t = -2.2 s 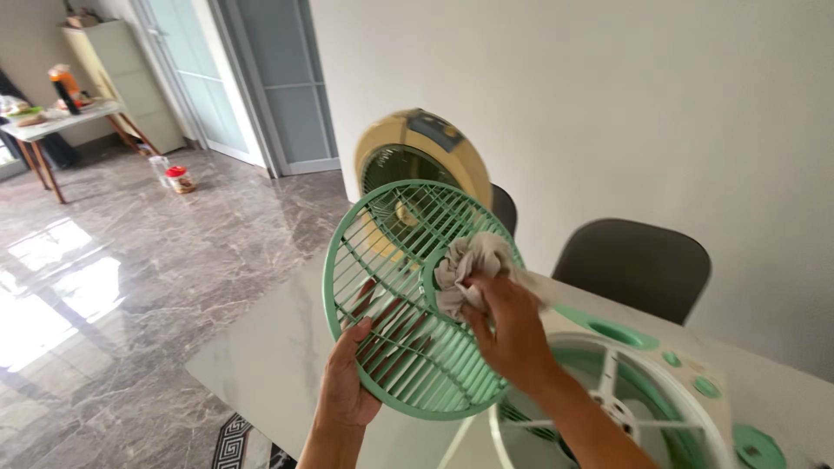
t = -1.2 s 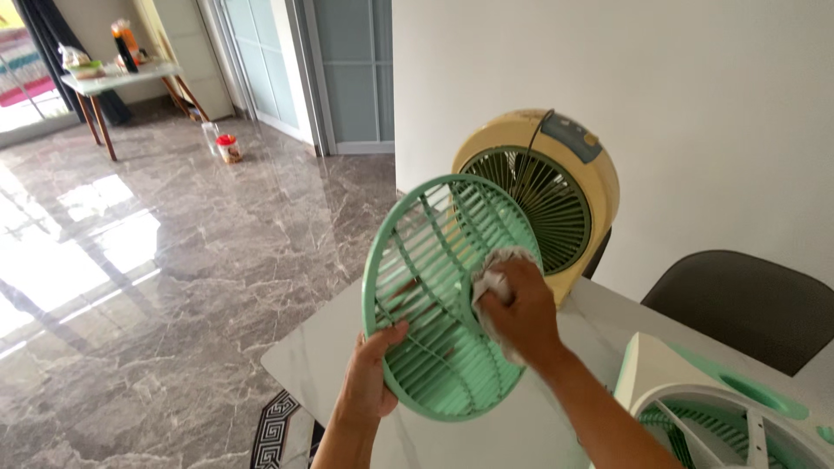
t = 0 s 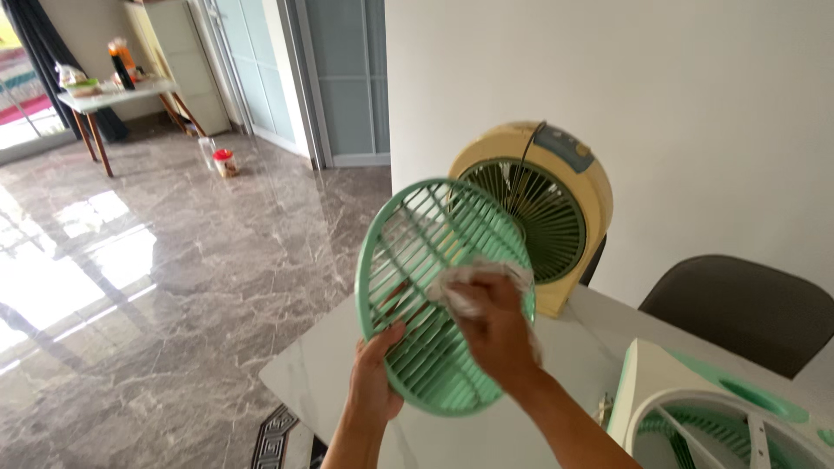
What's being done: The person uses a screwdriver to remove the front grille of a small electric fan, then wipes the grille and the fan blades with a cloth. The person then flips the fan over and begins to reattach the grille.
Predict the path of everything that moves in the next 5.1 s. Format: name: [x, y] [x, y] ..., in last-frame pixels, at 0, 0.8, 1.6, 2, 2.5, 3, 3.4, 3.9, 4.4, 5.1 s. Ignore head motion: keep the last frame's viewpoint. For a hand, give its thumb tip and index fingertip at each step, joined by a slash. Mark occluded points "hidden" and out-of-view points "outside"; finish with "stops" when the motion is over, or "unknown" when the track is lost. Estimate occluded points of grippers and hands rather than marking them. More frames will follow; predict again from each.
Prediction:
round green fan grille: [444, 297] [453, 301] [442, 297] [448, 298] [445, 309] [444, 306] [460, 308] [454, 314] [463, 308] [440, 291]
off-white cleaning cloth: [469, 285] [493, 257] [448, 329] [462, 315] [450, 312] [456, 313] [457, 307] [455, 303] [440, 312] [453, 333]
left hand: [393, 328]/[403, 306] [395, 312]/[412, 289] [401, 301]/[424, 296] [407, 302]/[429, 303] [403, 304]/[428, 304] [415, 307]/[433, 310] [407, 305]/[429, 308] [393, 305]/[436, 298] [393, 315]/[436, 316] [399, 304]/[422, 313]
right hand: [471, 298]/[469, 271] [467, 295]/[452, 267] [452, 353]/[442, 335] [464, 340]/[460, 315] [453, 355]/[432, 333] [448, 347]/[445, 319] [450, 328]/[453, 307] [440, 337]/[441, 315] [424, 332]/[424, 313] [448, 346]/[447, 318]

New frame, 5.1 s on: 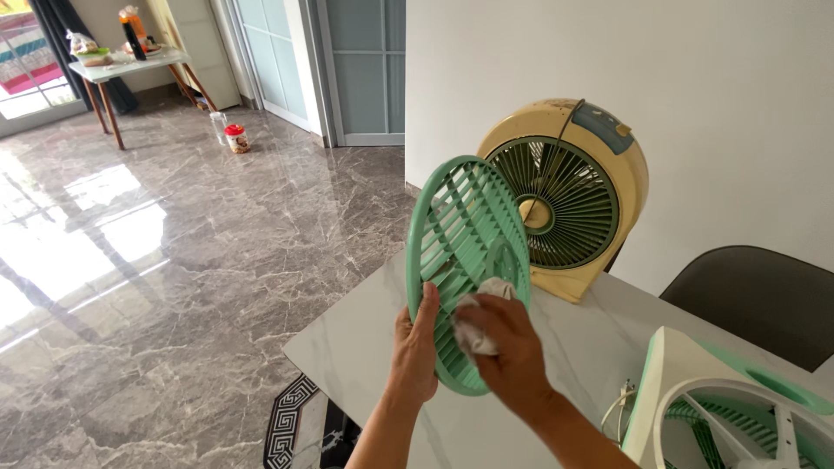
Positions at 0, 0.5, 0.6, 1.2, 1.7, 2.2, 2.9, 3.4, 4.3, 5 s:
round green fan grille: [468, 274] [468, 282] [471, 285] [479, 292] [480, 300] [483, 299] [488, 302] [493, 307] [503, 318] [486, 278]
off-white cleaning cloth: [480, 317] [491, 316] [479, 318] [514, 330] [508, 337] [514, 336] [516, 337] [530, 335] [515, 258] [505, 294]
left hand: [426, 286]/[448, 295] [435, 294]/[456, 298] [431, 295]/[450, 298] [432, 298]/[450, 302] [436, 296]/[455, 308] [443, 299]/[461, 312] [448, 300]/[465, 311] [447, 301]/[465, 309] [465, 300]/[474, 319] [415, 271]/[436, 260]
right hand: [474, 329]/[474, 302] [474, 334]/[465, 303] [477, 338]/[462, 306] [498, 318]/[496, 287] [500, 320]/[490, 290] [502, 310]/[494, 274] [506, 308]/[499, 275] [520, 300]/[507, 270] [521, 264]/[522, 236] [493, 332]/[484, 294]

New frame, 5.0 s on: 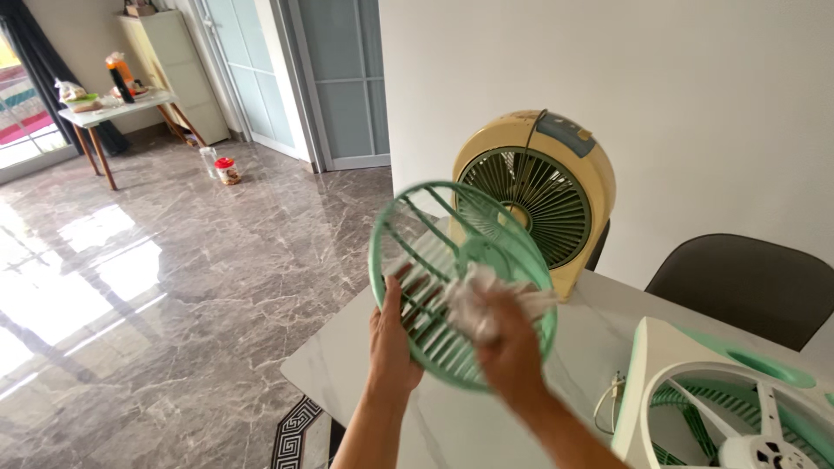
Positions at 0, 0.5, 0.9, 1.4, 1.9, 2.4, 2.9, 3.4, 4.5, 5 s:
round green fan grille: [461, 284] [439, 258] [432, 264] [415, 258] [438, 254] [447, 267] [489, 325] [483, 342] [477, 316] [488, 315]
off-white cleaning cloth: [480, 297] [450, 331] [463, 323] [480, 299] [515, 265] [552, 257] [538, 251] [500, 251] [533, 257] [525, 235]
left hand: [392, 282]/[414, 270] [383, 289]/[394, 286] [372, 299]/[385, 284] [354, 299]/[372, 273] [365, 295]/[389, 270] [360, 300]/[389, 277] [366, 285]/[357, 267] [481, 286]/[483, 295] [456, 301]/[464, 289] [451, 294]/[461, 283]
right hand: [472, 335]/[459, 299] [452, 352]/[448, 327] [463, 351]/[460, 327] [478, 323]/[484, 285] [500, 260]/[530, 233] [549, 244]/[551, 252] [541, 231]/[542, 239] [494, 231]/[500, 234] [516, 261]/[517, 236] [522, 247]/[528, 218]

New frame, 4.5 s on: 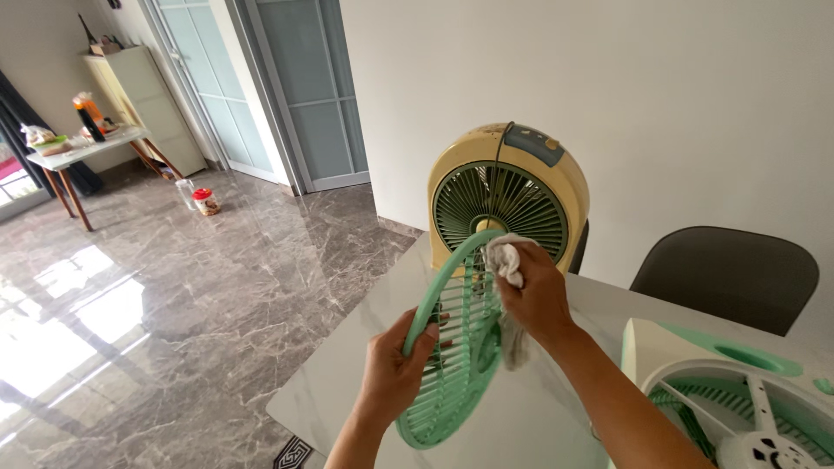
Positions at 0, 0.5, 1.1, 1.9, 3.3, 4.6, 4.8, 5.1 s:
round green fan grille: [456, 339] [467, 337] [468, 343] [463, 324] [470, 331] [465, 318] [470, 317] [465, 313]
off-white cleaning cloth: [507, 271] [496, 250] [512, 254] [548, 247] [469, 275] [499, 297] [481, 304] [508, 288]
left hand: [433, 327]/[441, 312] [427, 321]/[437, 306] [430, 326]/[441, 312] [408, 310]/[423, 295] [439, 312]/[447, 304] [424, 305]/[437, 294] [422, 302]/[438, 297] [413, 306]/[433, 296]
right hand: [490, 277]/[489, 252] [495, 262]/[496, 232] [514, 261]/[518, 235] [538, 256]/[547, 231] [474, 296]/[470, 268] [490, 313]/[480, 284] [477, 320]/[468, 298] [503, 301]/[498, 276]

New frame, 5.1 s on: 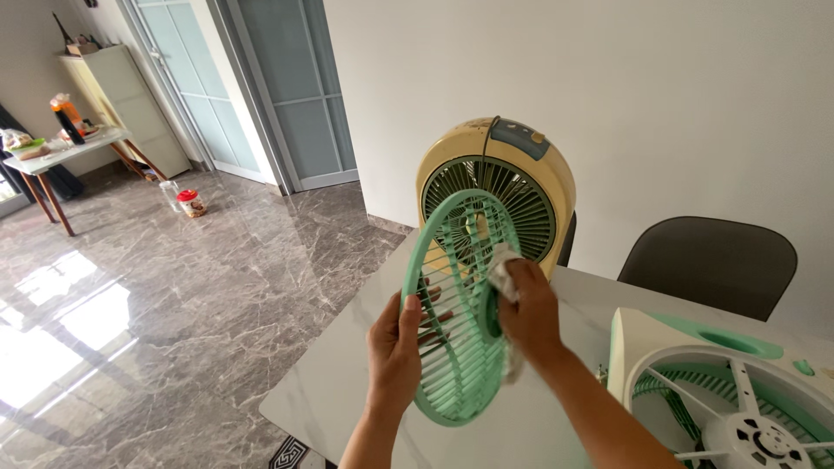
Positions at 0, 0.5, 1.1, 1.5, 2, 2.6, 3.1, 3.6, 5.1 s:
round green fan grille: [460, 306] [457, 302] [440, 286] [436, 279] [426, 283] [426, 290] [420, 286] [423, 274] [454, 242]
off-white cleaning cloth: [503, 280] [474, 297] [437, 344] [450, 357] [471, 354] [503, 334] [512, 319] [481, 306] [498, 324]
left hand: [409, 300]/[429, 290] [411, 297]/[426, 284] [391, 301]/[409, 289] [373, 302]/[390, 286] [359, 307]/[375, 290] [346, 303]/[364, 285] [331, 302]/[353, 286] [323, 280]/[341, 264] [384, 284]/[404, 276]
right hand: [499, 294]/[493, 269] [468, 315]/[468, 296] [442, 340]/[439, 329] [445, 361]/[443, 348] [468, 333]/[459, 323] [497, 306]/[496, 301] [511, 301]/[510, 288] [478, 321]/[479, 306] [507, 327]/[498, 305]

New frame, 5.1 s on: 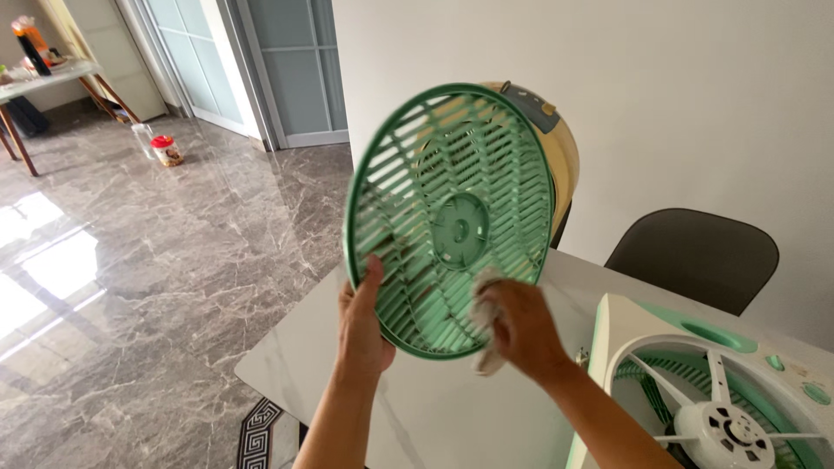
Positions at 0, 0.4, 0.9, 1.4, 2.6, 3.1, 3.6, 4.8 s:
round green fan grille: [450, 221] [449, 223] [447, 221] [434, 206] [453, 227] [447, 231] [461, 232] [459, 222]
off-white cleaning cloth: [486, 313] [506, 306] [526, 289] [482, 312] [479, 301] [476, 313] [472, 323] [449, 371]
left hand: [367, 260]/[391, 253] [365, 259]/[391, 249] [362, 256]/[385, 244] [358, 255]/[377, 243] [369, 273]/[392, 260] [385, 270]/[400, 263] [389, 272]/[403, 266] [396, 271]/[408, 269]
right hand: [495, 317]/[489, 294] [514, 301]/[507, 272] [527, 298]/[517, 272] [494, 327]/[481, 308] [470, 338]/[457, 323] [485, 354]/[467, 329] [490, 355]/[466, 339] [460, 362]/[446, 338]

